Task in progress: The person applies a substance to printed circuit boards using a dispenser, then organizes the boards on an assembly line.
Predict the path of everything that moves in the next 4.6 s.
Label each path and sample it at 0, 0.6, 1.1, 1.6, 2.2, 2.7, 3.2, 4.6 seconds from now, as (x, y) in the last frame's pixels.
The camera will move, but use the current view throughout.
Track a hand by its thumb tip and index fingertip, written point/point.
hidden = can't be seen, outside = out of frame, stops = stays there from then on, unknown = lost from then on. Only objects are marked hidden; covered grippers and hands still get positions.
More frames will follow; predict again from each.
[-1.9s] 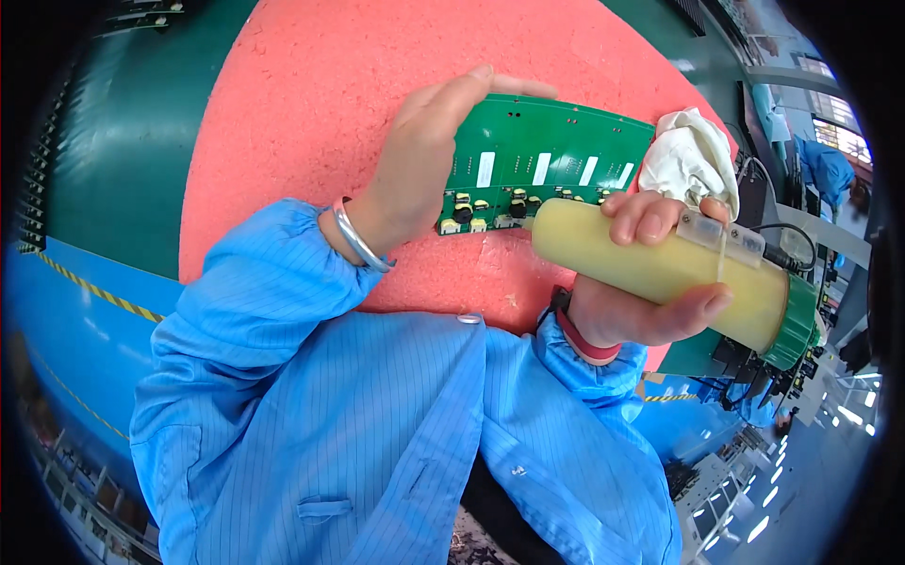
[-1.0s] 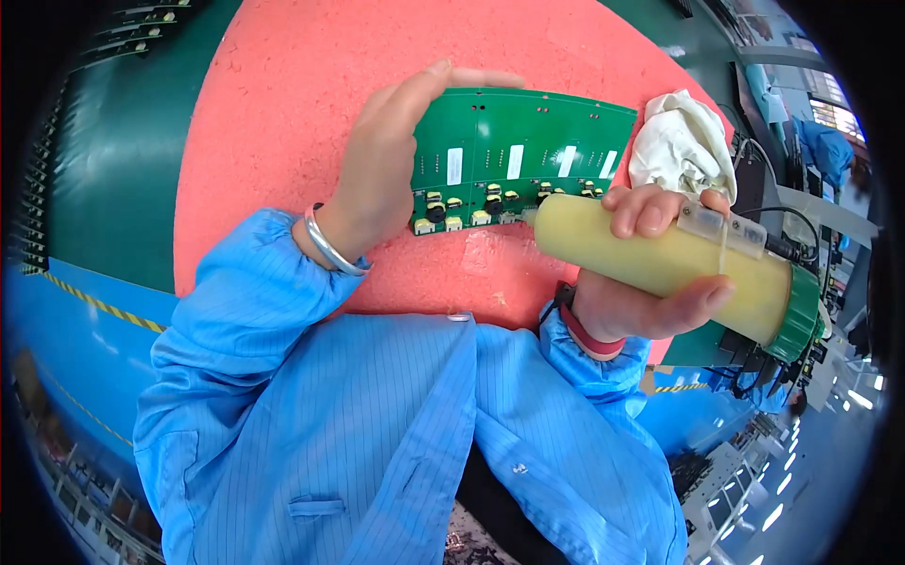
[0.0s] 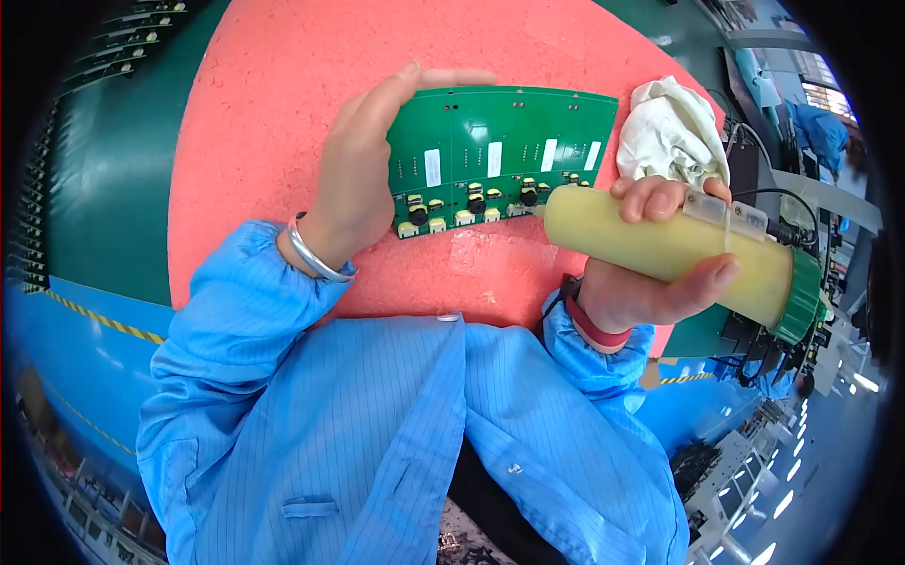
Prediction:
green circuit board: (499, 155) (489, 154) (489, 155) (485, 155) (482, 155) (473, 151) (469, 150) hidden
yellow glue dispenser with green cap: (679, 253) (693, 261) (690, 254) (702, 252) (703, 264) (704, 259) (708, 259) (729, 276)
left hand: (412, 78)/(485, 87) (400, 72)/(475, 81) (400, 68)/(475, 76) (393, 72)/(468, 77) (389, 71)/(463, 77) (381, 67)/(454, 75) (378, 65)/(452, 74) unknown
right hand: (736, 287)/(715, 180) (747, 297)/(734, 195) (743, 286)/(723, 187) (755, 289)/(737, 197) (751, 292)/(734, 199) (750, 279)/(733, 195) (751, 276)/(736, 198) (747, 308)/(736, 239)

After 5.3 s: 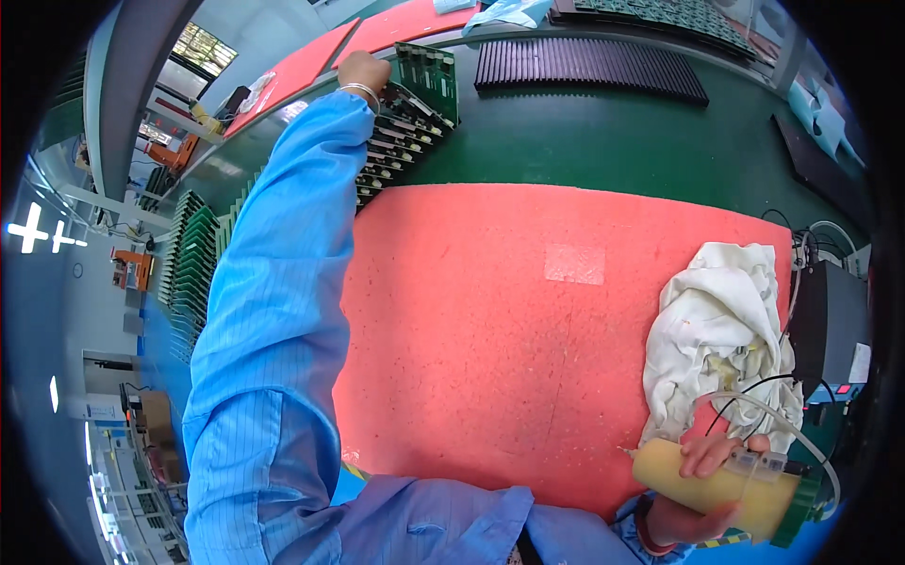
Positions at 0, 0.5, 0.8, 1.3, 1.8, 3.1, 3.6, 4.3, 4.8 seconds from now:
green circuit board: (428, 79) (428, 79) (428, 79) (435, 53) (535, 218) (465, 413) (465, 413) (456, 418) (458, 416)
yellow glue dispenser with green cap: (721, 487) (721, 490) (720, 488) (716, 497) (711, 505) (660, 483) (659, 483) (642, 480) hidden
left hand: (378, 66)/(375, 76) (464, 74)/(491, 91) (441, 100)/(466, 89) (454, 93)/(464, 76) (436, 253)/(463, 236) (451, 374)/(466, 346) stops

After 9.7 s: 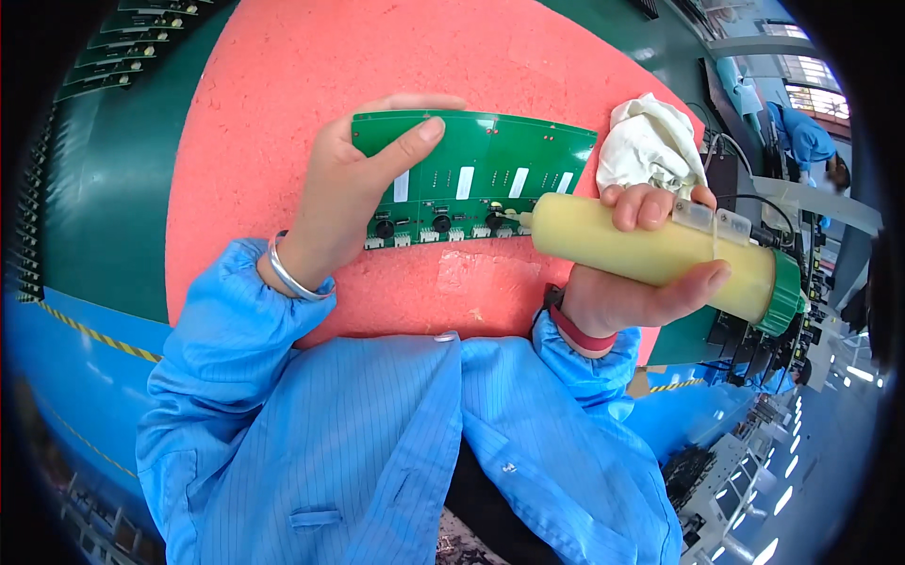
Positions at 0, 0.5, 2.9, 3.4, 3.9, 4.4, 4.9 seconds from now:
yellow glue dispenser with green cap: (663, 254) (660, 254) (633, 246) (611, 238) (622, 234) (604, 226) (598, 236)
left hand: (442, 133)/(455, 108) (445, 133)/(454, 107) (457, 140)/(470, 119) (468, 136)/(484, 118) (389, 94)/(486, 115) (399, 97)/(489, 116) (413, 103)/(490, 117)
right hand: (725, 289)/(701, 190) (719, 285)/(696, 187) (711, 279)/(677, 170) (698, 268)/(649, 145) (720, 263)/(666, 143) (702, 255)/(638, 125) (688, 265)/(627, 138)

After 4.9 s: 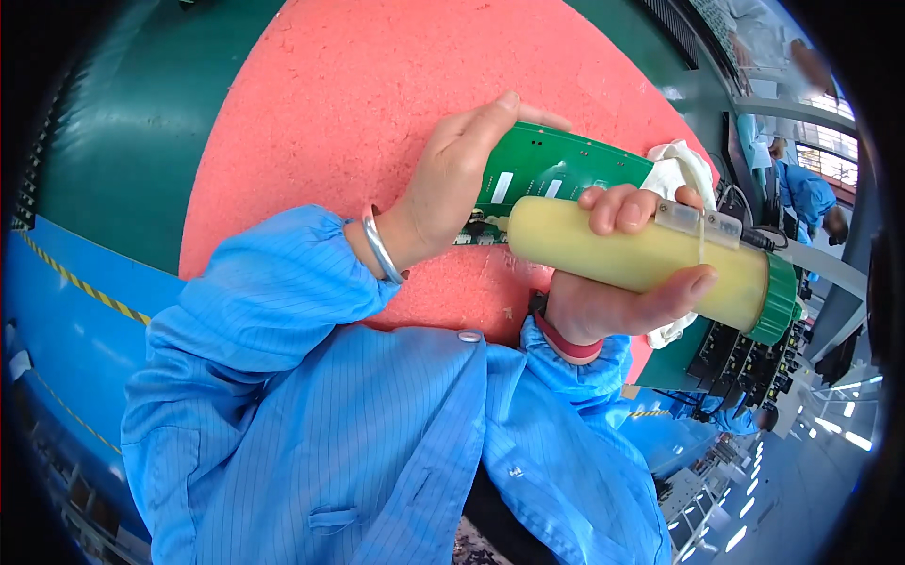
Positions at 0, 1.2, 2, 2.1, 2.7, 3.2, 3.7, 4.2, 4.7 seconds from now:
yellow glue dispenser with green cap: (651, 258) (630, 299) (648, 291) (648, 292) (659, 286) (666, 288) (672, 290) (679, 291) (684, 290)
right hand: (716, 294)/(689, 185) (674, 349)/(677, 220) (698, 329)/(688, 225) (699, 329)/(689, 225) (711, 328)/(700, 230) unknown

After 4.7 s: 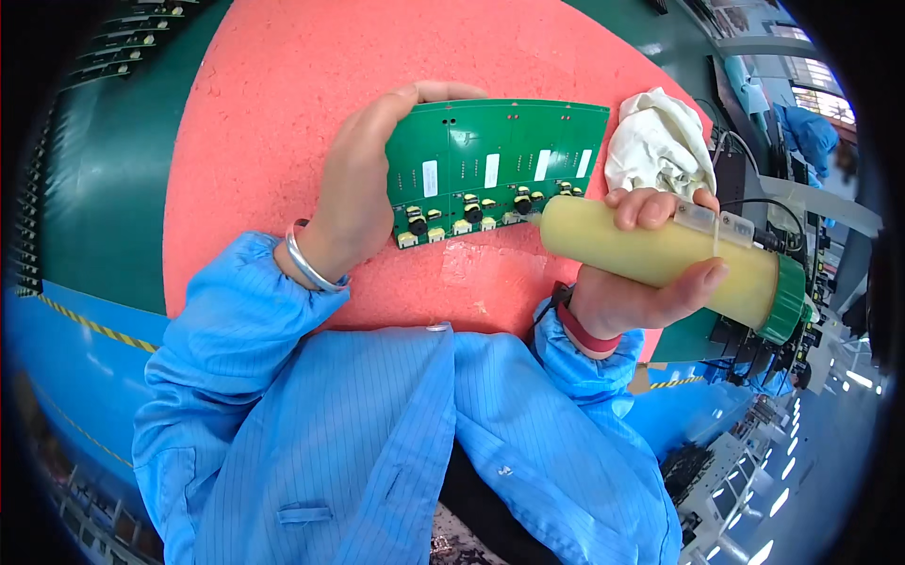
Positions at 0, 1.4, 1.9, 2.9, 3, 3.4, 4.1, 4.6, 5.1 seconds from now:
green circuit board: (496, 168) (490, 167) (487, 168) (488, 166) (487, 165) (485, 162) outside outside outside
yellow glue dispenser with green cap: (672, 258) (684, 258) (691, 261) (701, 266) (702, 266) (705, 268) (726, 325) (720, 303) (717, 294)
left hand: (405, 97)/(470, 96) (394, 90)/(457, 94) (389, 92)/(449, 94) (388, 91)/(453, 92) stops

